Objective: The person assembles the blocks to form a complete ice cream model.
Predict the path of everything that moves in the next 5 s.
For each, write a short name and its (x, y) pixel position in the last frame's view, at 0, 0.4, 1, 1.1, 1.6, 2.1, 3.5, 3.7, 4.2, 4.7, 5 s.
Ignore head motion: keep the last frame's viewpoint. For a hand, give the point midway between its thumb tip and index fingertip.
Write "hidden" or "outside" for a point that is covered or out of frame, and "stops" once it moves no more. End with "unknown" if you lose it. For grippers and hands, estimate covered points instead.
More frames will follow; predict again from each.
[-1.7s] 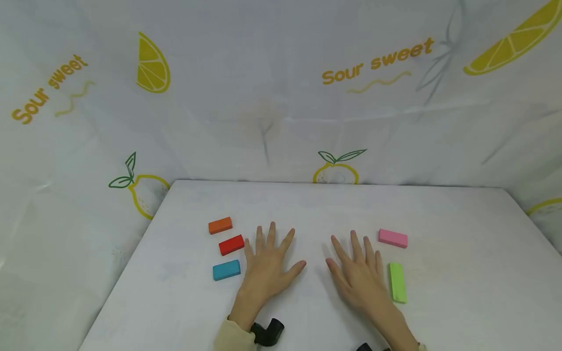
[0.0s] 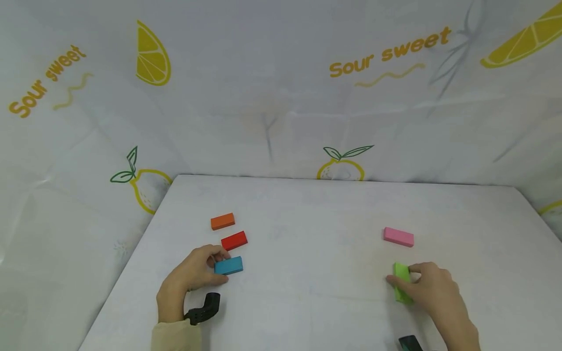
blue block: (229, 266) (235, 263) (283, 252) (291, 251) (316, 250) (318, 253) stops
long green block: (402, 283) (375, 282) (335, 282) (331, 282) (321, 285) stops
left hand: (235, 273) (240, 267) (287, 256) (296, 254) (321, 252) (320, 253) (320, 259) (320, 258) stops
right hand: (407, 277) (382, 276) (338, 284) (334, 283) (323, 287) (326, 278) (331, 273) (354, 250) (431, 233) (425, 237) (416, 239)

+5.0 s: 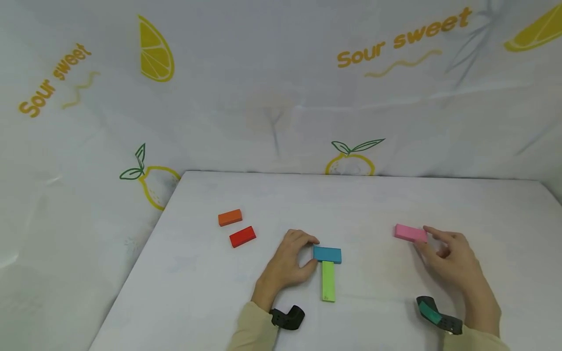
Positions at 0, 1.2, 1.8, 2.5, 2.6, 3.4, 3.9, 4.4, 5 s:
pink block: (410, 233) (407, 234) (388, 233) (374, 233) (369, 235) (353, 240) (350, 243) (345, 243) (340, 242)
right hand: (430, 238) (423, 238) (403, 239) (389, 239) (384, 240) (367, 245) (364, 247) (358, 247) (362, 242)

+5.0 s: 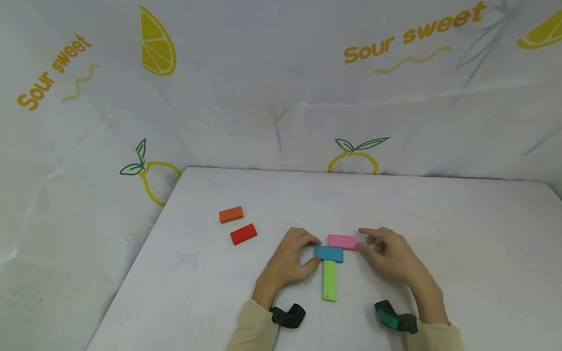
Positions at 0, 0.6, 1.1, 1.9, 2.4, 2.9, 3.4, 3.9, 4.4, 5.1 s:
pink block: (342, 242) (339, 241) (334, 240) (331, 239) stops
left hand: (326, 253) (324, 252) (324, 252) (323, 251) (323, 251) (323, 252) (323, 252) (322, 249) (301, 231) (261, 225)
right hand: (364, 241) (358, 244) (352, 243) (350, 242) stops

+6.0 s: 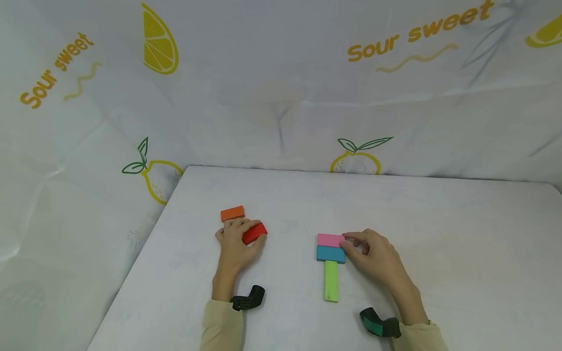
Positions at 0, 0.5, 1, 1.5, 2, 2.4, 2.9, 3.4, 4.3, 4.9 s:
red block: (254, 233) (263, 234) (267, 235) (271, 233) (272, 232) (272, 232) (274, 229) (280, 222) (301, 221) (307, 225)
left hand: (268, 230) (271, 233) (268, 236) (267, 235) (266, 236) (269, 235) (274, 232) (279, 224) (300, 221) (307, 224)

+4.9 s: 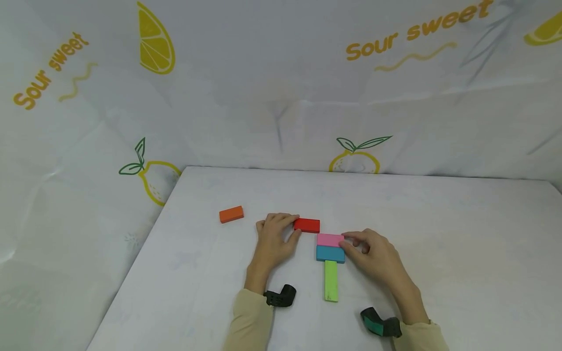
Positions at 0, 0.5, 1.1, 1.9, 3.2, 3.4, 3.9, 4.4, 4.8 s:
red block: (306, 225) (309, 227) (311, 227) (314, 227) (324, 227) (325, 228) stops
left hand: (306, 224) (309, 226) (311, 226) (310, 223) (318, 227) (319, 226) (319, 225) (321, 227) (323, 227)

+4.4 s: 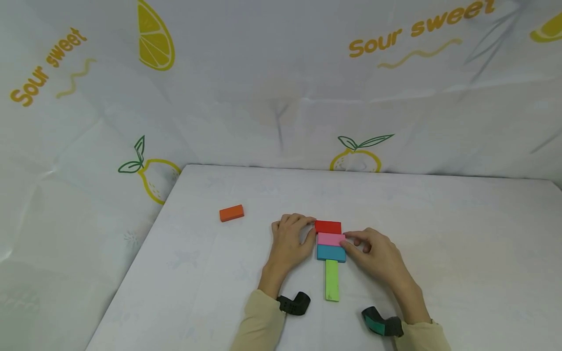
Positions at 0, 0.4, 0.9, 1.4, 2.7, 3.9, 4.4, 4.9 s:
left hand: (322, 226) (324, 226) (324, 226) (324, 226) (313, 218) (232, 209) (231, 214) (235, 214)

